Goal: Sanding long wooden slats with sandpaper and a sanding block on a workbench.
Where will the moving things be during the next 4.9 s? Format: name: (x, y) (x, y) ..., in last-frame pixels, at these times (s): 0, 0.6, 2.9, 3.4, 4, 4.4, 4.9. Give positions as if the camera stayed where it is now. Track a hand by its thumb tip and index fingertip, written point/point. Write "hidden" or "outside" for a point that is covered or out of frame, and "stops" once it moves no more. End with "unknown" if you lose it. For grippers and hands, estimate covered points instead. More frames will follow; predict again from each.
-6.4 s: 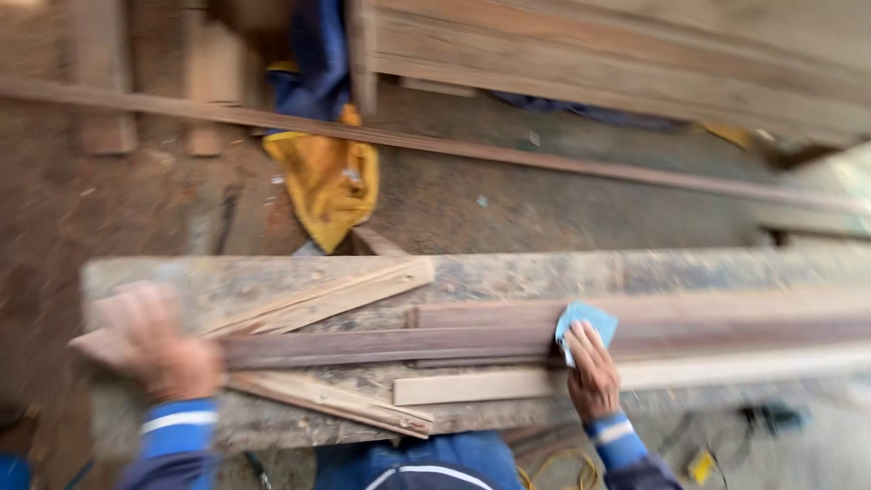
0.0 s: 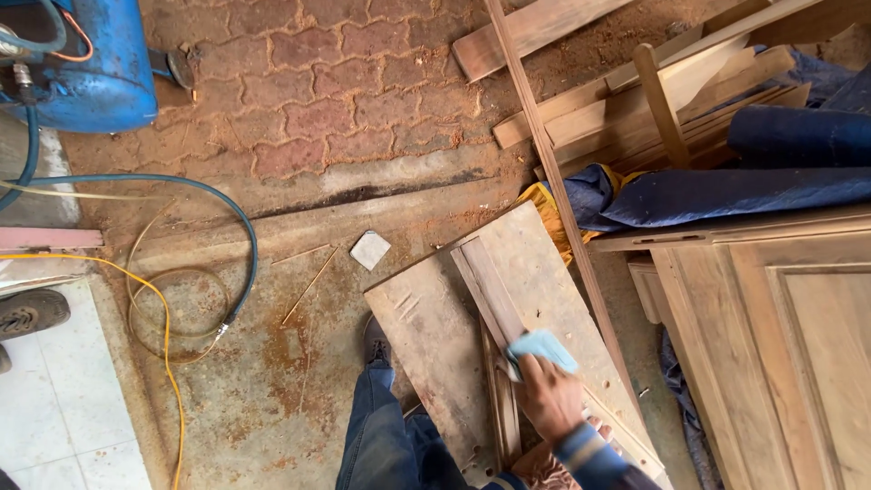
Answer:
light blue sandpaper: (542, 351) (569, 375) (497, 293) (498, 297) (569, 412) (581, 427) (574, 431)
white and gray sandpaper: hidden hidden hidden hidden (488, 410) (527, 298) (502, 242)
long dark wooden slat: hidden (517, 337) hidden hidden (521, 356) (549, 390) (542, 388)
right hand: (518, 359)/(513, 351) (543, 395)/(547, 385) (482, 328)/(471, 303) (476, 332)/(475, 301) (560, 445)/(548, 418) (574, 461)/(565, 430) (570, 467)/(559, 434)

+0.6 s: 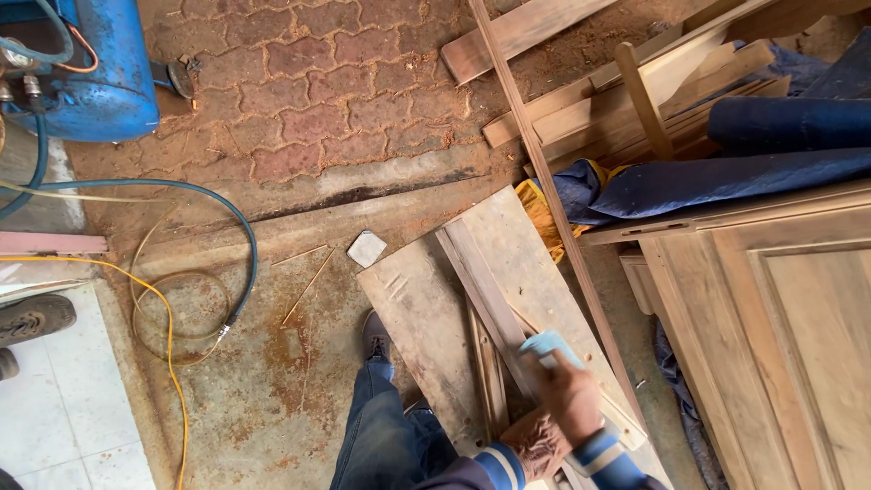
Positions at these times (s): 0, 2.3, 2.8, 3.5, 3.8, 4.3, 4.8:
light blue sandpaper: (550, 348) (476, 269) (478, 273) (549, 382) (561, 396) (554, 400) (581, 464)
white and gray sandpaper: hidden hidden hidden (464, 369) (504, 272) (478, 219) (507, 281)
long dark wooden slat: (501, 316) hidden hidden (503, 330) (528, 359) (521, 357) (541, 403)
right hand: (525, 367)/(529, 359) (464, 303)/(452, 278) (459, 307)/(456, 276) (542, 414)/(528, 387) (555, 429)/(544, 398) (552, 434)/(539, 401) outside/(567, 464)

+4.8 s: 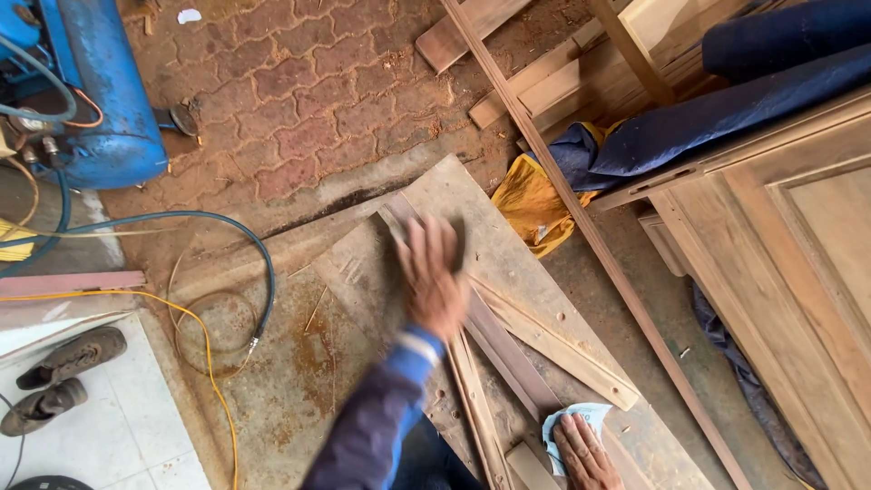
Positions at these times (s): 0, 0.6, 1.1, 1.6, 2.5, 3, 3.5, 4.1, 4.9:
light blue sandpaper: (573, 425) (577, 418) (575, 414) (515, 350) (472, 292) (544, 389) (488, 312) (557, 394) (551, 415)
white and gray sandpaper: (452, 242) (559, 374) (497, 313) (424, 182) stops
long dark wooden slat: (512, 362) (480, 311) (524, 376) (473, 309) (510, 350) (503, 344) (554, 409) (607, 464) (607, 467)
left hand: (465, 254)/(454, 215) (561, 396)/(553, 347) (513, 334)/(485, 292) (430, 193)/(418, 164) (429, 195)/(421, 164) (432, 197)/(423, 166) (428, 196)/(417, 164) stops
right hand: (565, 453)/(557, 426) (566, 448)/(559, 421) (561, 431)/(556, 417) (504, 382)/(491, 355) (451, 322)/(441, 284) (524, 420)/(515, 379) (490, 351)/(470, 310) (543, 434)/(538, 393) (540, 438)/(525, 393)

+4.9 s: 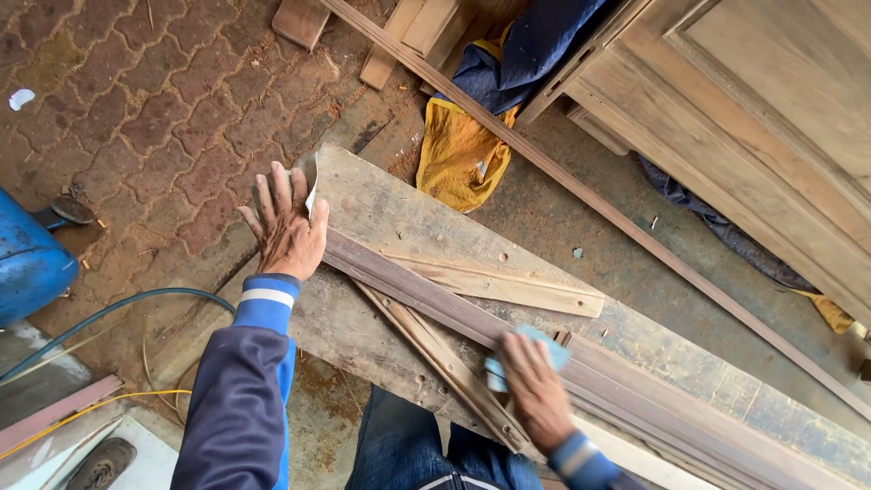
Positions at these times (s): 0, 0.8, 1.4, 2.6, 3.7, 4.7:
light blue sandpaper: (531, 354) (451, 317) (614, 396) (654, 405) (360, 269) (322, 222)
white and gray sandpaper: (310, 191) (306, 189) (572, 367) (609, 376) (526, 319) hidden
long dark wooden slat: (592, 384) (589, 385) (485, 325) (514, 341) (347, 237) hidden
left hand: (323, 201)/(295, 169) (321, 201)/(294, 168) (519, 371)/(550, 335) (602, 396)/(601, 350) (515, 343)/(518, 308) unknown
right hand: (529, 379)/(499, 345) (438, 359)/(440, 314) (625, 423)/(611, 400) (677, 443)/(662, 414) (378, 308)/(342, 277) (326, 259)/(301, 223)

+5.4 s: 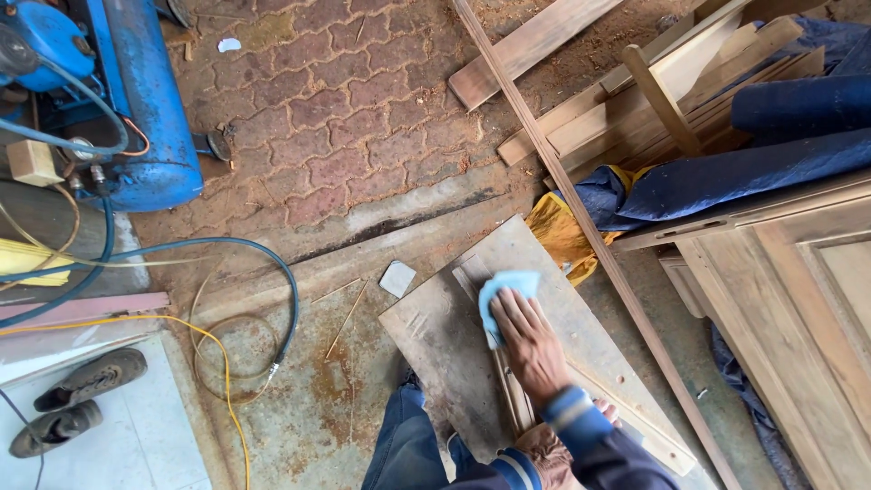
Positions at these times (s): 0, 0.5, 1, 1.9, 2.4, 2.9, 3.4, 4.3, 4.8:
light blue sandpaper: (506, 294) (498, 318) (541, 376) (477, 277) (475, 270) (487, 281) (499, 302) (535, 351) (597, 392)
white and gray sandpaper: hidden (621, 441) (625, 446) (621, 451) (618, 457) (619, 455) (620, 456) (577, 430) (556, 418)
long dark wooden slat: hidden (477, 281) (507, 325) (547, 381) (543, 383) (545, 385) (550, 392) (490, 308) (524, 358)
right hand: (496, 330)/(490, 292) (491, 352)/(477, 314) (541, 404)/(523, 371) (467, 314)/(462, 279) (472, 302)/(464, 269) (479, 321)/(477, 285) (485, 334)/(484, 297) (513, 387)/(509, 344) (604, 443)/(591, 394)

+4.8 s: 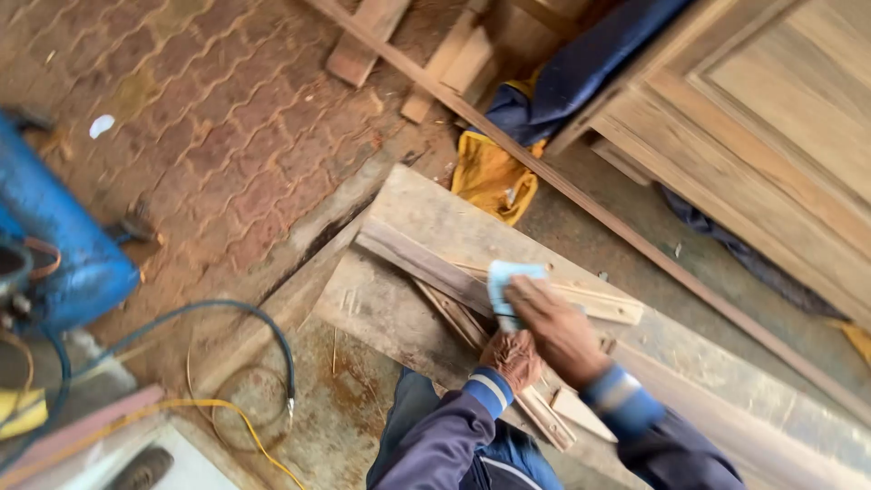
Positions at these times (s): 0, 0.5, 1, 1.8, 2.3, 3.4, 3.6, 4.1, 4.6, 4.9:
light blue sandpaper: (513, 283) (627, 374) (628, 372) (414, 260) (491, 310) (461, 302) (412, 282) (413, 288) (426, 295) (318, 223)
white and gray sandpaper: (509, 324) (459, 267) (352, 212) (368, 221) (313, 196) (301, 185) stops
long dark wooden slat: (463, 286) (567, 355) (575, 355) (573, 350) (540, 340) (508, 321) (509, 325) (509, 322) (498, 323) (512, 330)
left hand: (549, 348)/(544, 327) (465, 286)/(457, 240) (364, 228)/(343, 245) (352, 254)/(370, 213) (297, 229)/(307, 199) (309, 203)/(316, 194) (308, 204)/(315, 194) (307, 202)/(316, 193) (299, 189)/(310, 191) (299, 189)/(307, 197)
right hand: (536, 323)/(507, 287) (611, 402)/(611, 371) (608, 398)/(611, 365) (410, 301)/(413, 257) (479, 343)/(491, 307) (435, 319)/(431, 290) (392, 300)/(394, 277) (388, 308)/(394, 279) (403, 311)/(402, 287) (311, 254)/(312, 239)

